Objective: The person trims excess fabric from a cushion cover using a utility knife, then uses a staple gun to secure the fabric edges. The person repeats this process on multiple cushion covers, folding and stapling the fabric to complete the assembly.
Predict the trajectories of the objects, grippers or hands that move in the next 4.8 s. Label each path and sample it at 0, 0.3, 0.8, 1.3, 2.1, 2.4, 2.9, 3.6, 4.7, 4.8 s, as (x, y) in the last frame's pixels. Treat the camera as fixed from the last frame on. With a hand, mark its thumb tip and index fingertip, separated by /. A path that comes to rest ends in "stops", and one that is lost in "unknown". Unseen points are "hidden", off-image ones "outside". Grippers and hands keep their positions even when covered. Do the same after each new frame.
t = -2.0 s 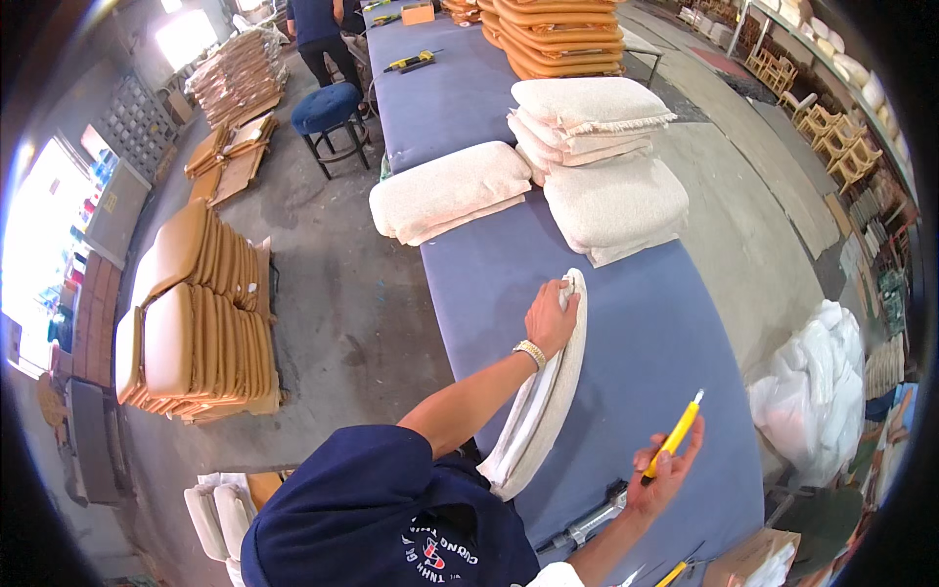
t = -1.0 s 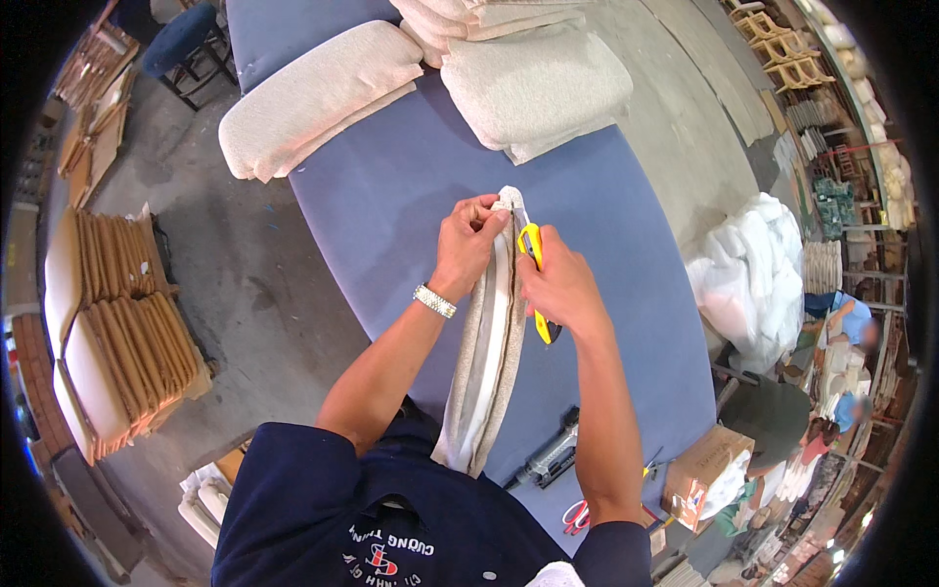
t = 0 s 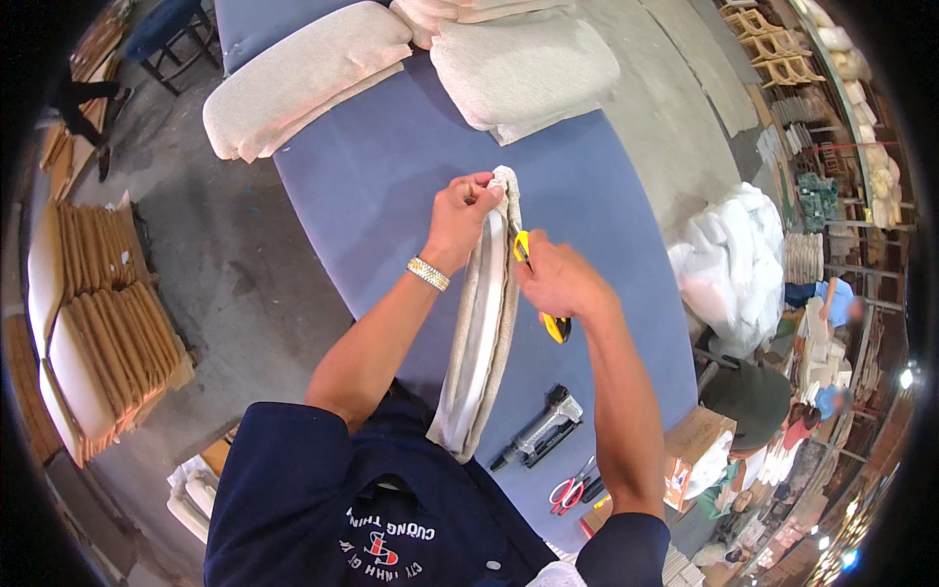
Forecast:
yellow utility knife: (538, 282) (533, 328) (507, 430) (489, 413) (518, 303) (519, 314) (512, 348) (485, 402) (513, 408) (516, 409)
beige upholstered cushion: (480, 318) (481, 320) (496, 330) (472, 321) (468, 321) (469, 321) (468, 324) (473, 335) (492, 334) (492, 335)
thin strip of beige fabric: hidden hidden hidden hidden (468, 251) (467, 255) (445, 270) (464, 362) (469, 351) (469, 352)
left hand: (499, 192)/(492, 207) (493, 188)/(493, 198) (528, 192)/(535, 196) (484, 225)/(477, 234) (478, 212)/(476, 223) (480, 218)/(475, 226) (477, 248)/(456, 247) (488, 317)/(461, 344) (524, 311)/(485, 334) (523, 310)/(485, 335)
right hand: (519, 262)/(536, 262) (519, 313)/(532, 313) (502, 413)/(517, 411) (487, 406)/(497, 391) (510, 287)/(518, 286) (511, 301)/(517, 295) (503, 327)/(515, 326) (479, 395)/(489, 377) (510, 395)/(520, 387) (511, 395)/(521, 387)

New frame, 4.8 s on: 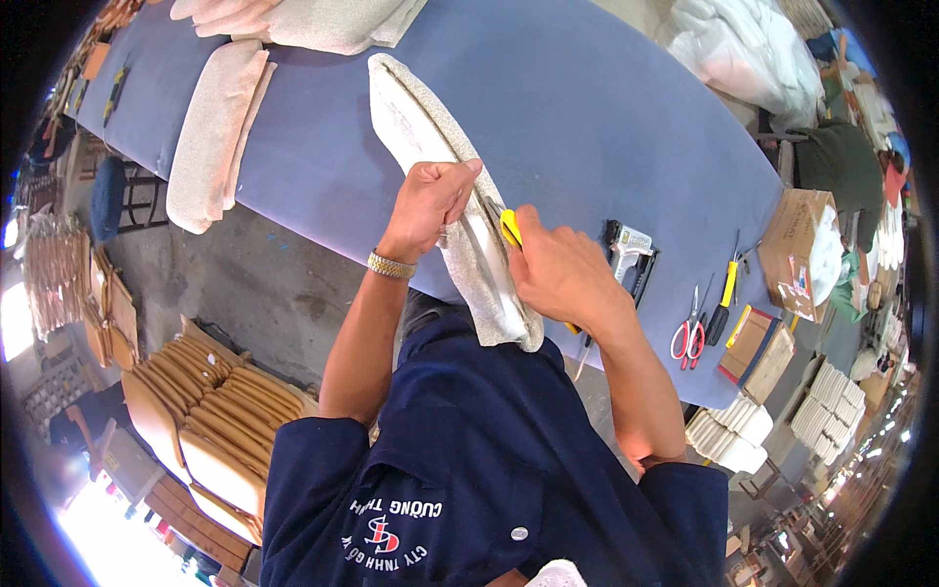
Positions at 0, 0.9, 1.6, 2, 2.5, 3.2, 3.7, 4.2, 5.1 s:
yellow utility knife: (537, 266) (539, 268) (558, 303) (554, 341) (554, 361) (561, 368) (552, 377) (645, 297) (526, 322)
beige upholstered cushion: (458, 203) (461, 205) (477, 200) (473, 203) (499, 207) (481, 210) (477, 208) (477, 240) (438, 240)
thin strip of beige fabric: (445, 232) (445, 233) (464, 230) (458, 224) (490, 225) (537, 227) (526, 220) (502, 254) (442, 340)
left hand: (474, 159)/(448, 207) (474, 157)/(448, 203) (496, 152)/(468, 195) (484, 149)/(455, 193) (552, 212)/(497, 267) (521, 132)/(511, 192) (488, 118)/(474, 172) (420, 198)/(421, 264) (421, 347)/(372, 369)
right hand: (520, 253)/(531, 238) (519, 252)/(531, 239) (540, 288)/(553, 274) (537, 329)/(550, 317) (538, 349)/(551, 339) (542, 355)/(558, 340) (534, 369)/(547, 350) (644, 285)/(657, 285) (524, 342)/(521, 299)

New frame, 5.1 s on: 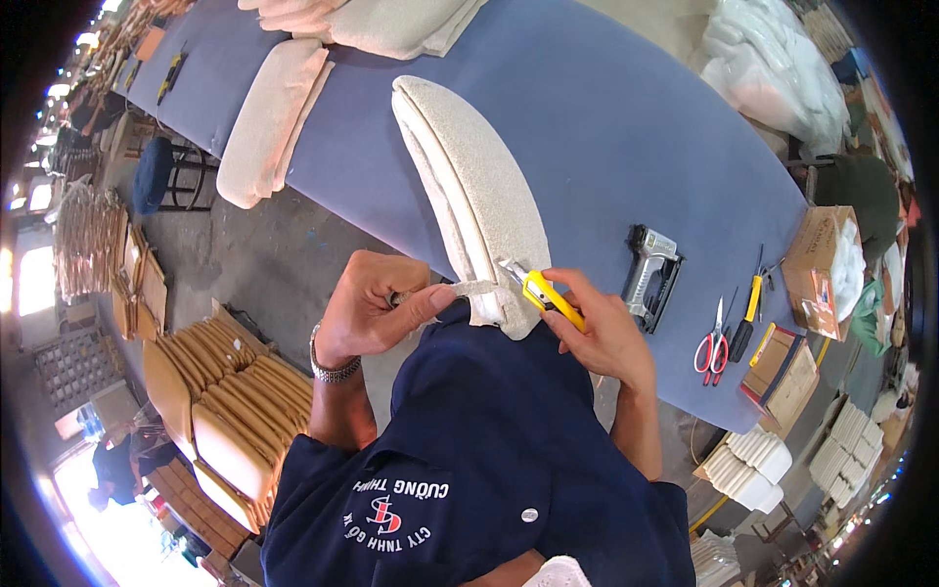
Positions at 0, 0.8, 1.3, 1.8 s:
yellow utility knife: (550, 298) (570, 286) (678, 302) (678, 302)
beige upholstered cushion: (474, 203) (498, 208) (474, 198) (512, 168)
thin strip of beige fabric: (469, 289) (477, 217) (392, 156) (431, 129)
left hand: (450, 291)/(400, 314) (468, 165)/(433, 229) (414, 155)/(408, 176) (452, 145)/(438, 146)
right hand: (548, 319)/(547, 278) (573, 305)/(574, 272) (594, 263)/(584, 269) (557, 224)/(579, 218)

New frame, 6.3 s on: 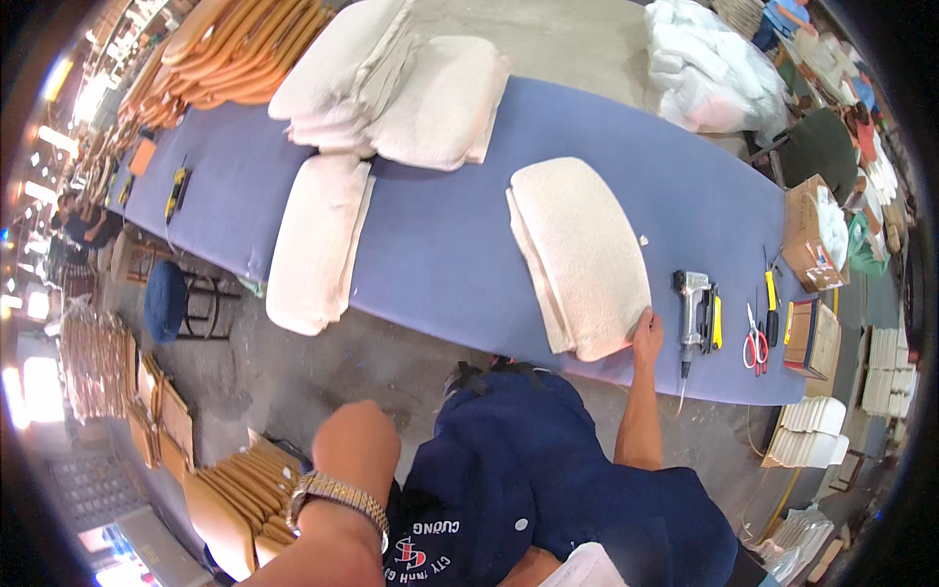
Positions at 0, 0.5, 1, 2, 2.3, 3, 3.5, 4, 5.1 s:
beige upholstered cushion: (580, 258) (560, 274) (524, 230) (558, 431) (502, 498) (479, 569) outside outside hidden
right hand: (649, 308)/(644, 318) (639, 259)/(632, 279) (524, 292)/(554, 229) (494, 560)/(498, 552) (425, 580)/(431, 571) outside (451, 583)/(438, 576) (484, 536)/(478, 530) (526, 431)/(524, 422)

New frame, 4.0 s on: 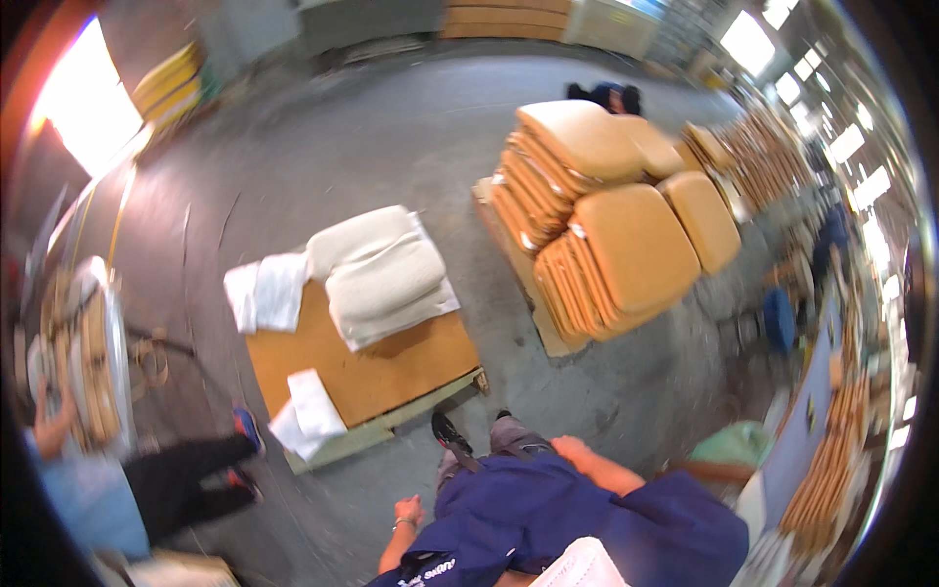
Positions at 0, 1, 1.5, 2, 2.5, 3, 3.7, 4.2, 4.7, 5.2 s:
beige cushion with frayed cover: (773, 575) (773, 575) (773, 575) (773, 575) (773, 570) outside outside outside outside outside
right hand: (550, 460)/(550, 452) (584, 547)/(582, 544) (580, 544)/(573, 542) (690, 525)/(688, 522) (762, 564)/(773, 567) outside unknown

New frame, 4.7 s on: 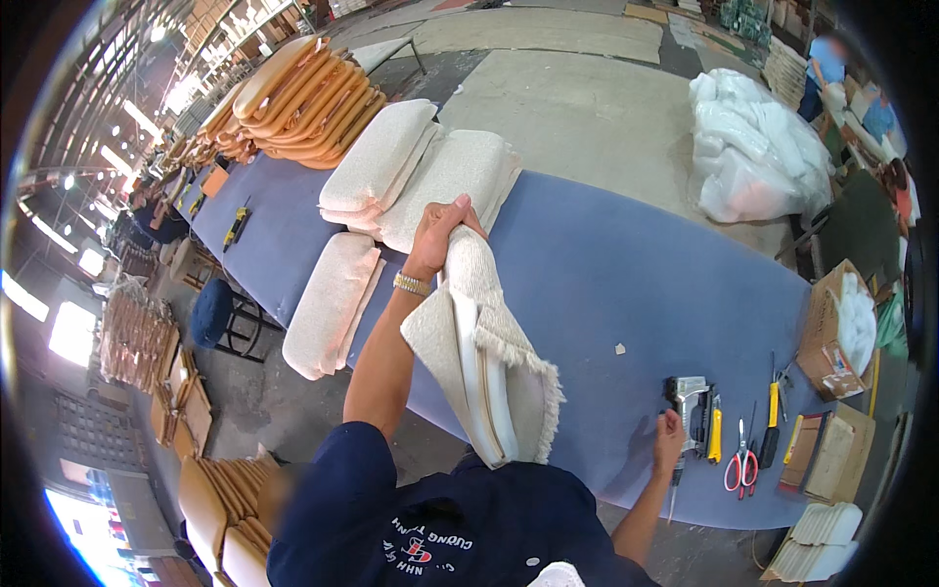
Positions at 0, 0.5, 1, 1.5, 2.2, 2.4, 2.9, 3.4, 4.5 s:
beige cushion with frayed cover: (481, 349) (547, 367) (556, 319) (573, 311) (557, 408) (573, 432) (538, 426) (466, 427) (557, 362)
left hand: (466, 197)/(482, 239) (558, 259)/(573, 277) (565, 347)/(516, 287) (539, 375)/(526, 333) (540, 350)/(541, 362) (554, 371)/(557, 371) (481, 492)/(482, 456) (411, 414)/(420, 378) (563, 276)/(536, 251)
right hand: (659, 416)/(666, 410) (622, 265)/(586, 232) (599, 202)/(561, 215) (628, 176)/(594, 187) (646, 315)/(629, 308) (621, 365)/(633, 353) (550, 434)/(548, 439) (489, 482)/(484, 493) (558, 239)/(565, 248)

